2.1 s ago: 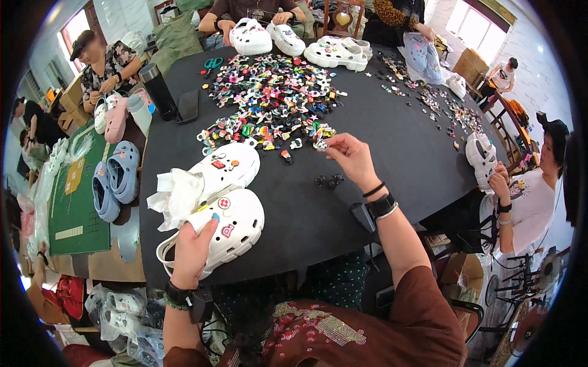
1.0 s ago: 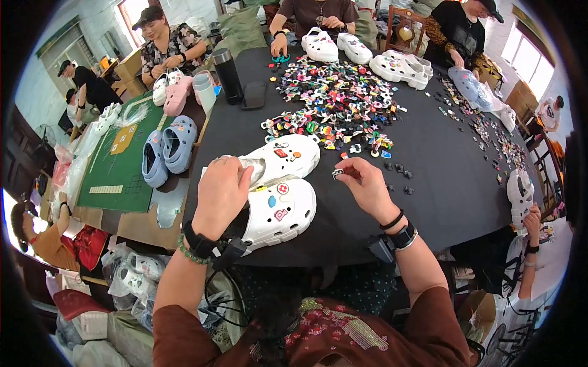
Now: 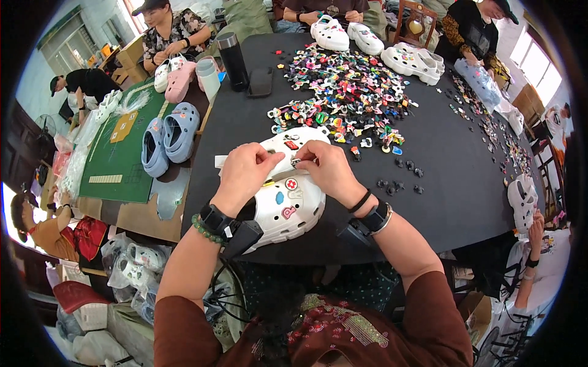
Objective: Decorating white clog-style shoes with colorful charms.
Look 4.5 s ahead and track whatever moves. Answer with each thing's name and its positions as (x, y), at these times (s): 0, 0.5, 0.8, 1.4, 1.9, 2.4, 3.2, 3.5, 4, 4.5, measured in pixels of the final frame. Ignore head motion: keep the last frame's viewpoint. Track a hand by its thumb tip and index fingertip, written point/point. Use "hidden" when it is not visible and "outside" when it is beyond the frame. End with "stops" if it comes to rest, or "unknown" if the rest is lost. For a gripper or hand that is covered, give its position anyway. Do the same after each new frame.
right hand: (299, 164)/(301, 158) (302, 159)/(300, 141) (299, 164)/(293, 133) (301, 165)/(301, 157) (305, 165)/(305, 158) (300, 160)/(296, 149) (301, 165)/(286, 142) (302, 165)/(301, 155) (304, 166)/(299, 158) (296, 160)/(294, 141)

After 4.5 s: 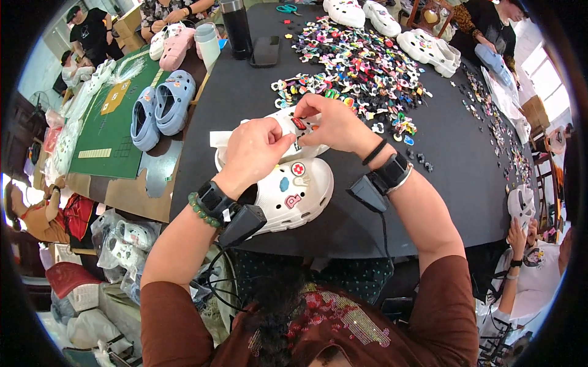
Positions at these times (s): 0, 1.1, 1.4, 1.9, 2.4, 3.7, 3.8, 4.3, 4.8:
left hand: (292, 139)/(274, 144) (291, 140)/(272, 145) (293, 134)/(273, 140) (283, 131)/(274, 128) (214, 184)/(207, 161) (242, 191)/(228, 179) (242, 188)/(225, 178) (243, 186)/(229, 163) (252, 190)/(259, 149)
right hand: (302, 141)/(301, 118) (299, 142)/(298, 124) (303, 140)/(302, 124) (363, 173)/(366, 161) (373, 190)/(375, 182) (370, 193)/(371, 188) stops

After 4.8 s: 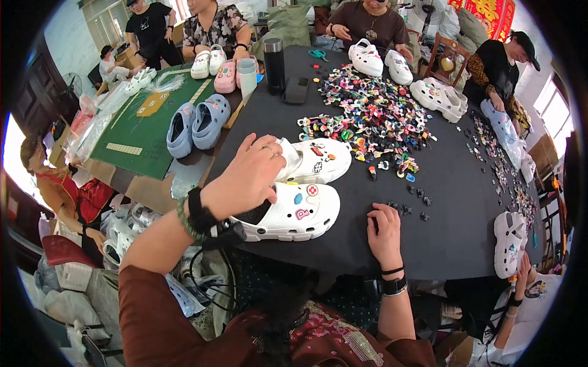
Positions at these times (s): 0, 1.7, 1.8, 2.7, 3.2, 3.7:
white clog with pink, blue and red-cross charms: (288, 212) (201, 93) (200, 90) (231, 102) (228, 102) (211, 76)
white clog with red charms and paper stuffing: (306, 161) (185, 69) (184, 67) (183, 83) stops
left hand: (272, 200)/(283, 166) (177, 82)/(178, 79) (176, 77)/(176, 75) (227, 122)/(234, 100) (227, 125)/(231, 113) (201, 95)/(193, 74)

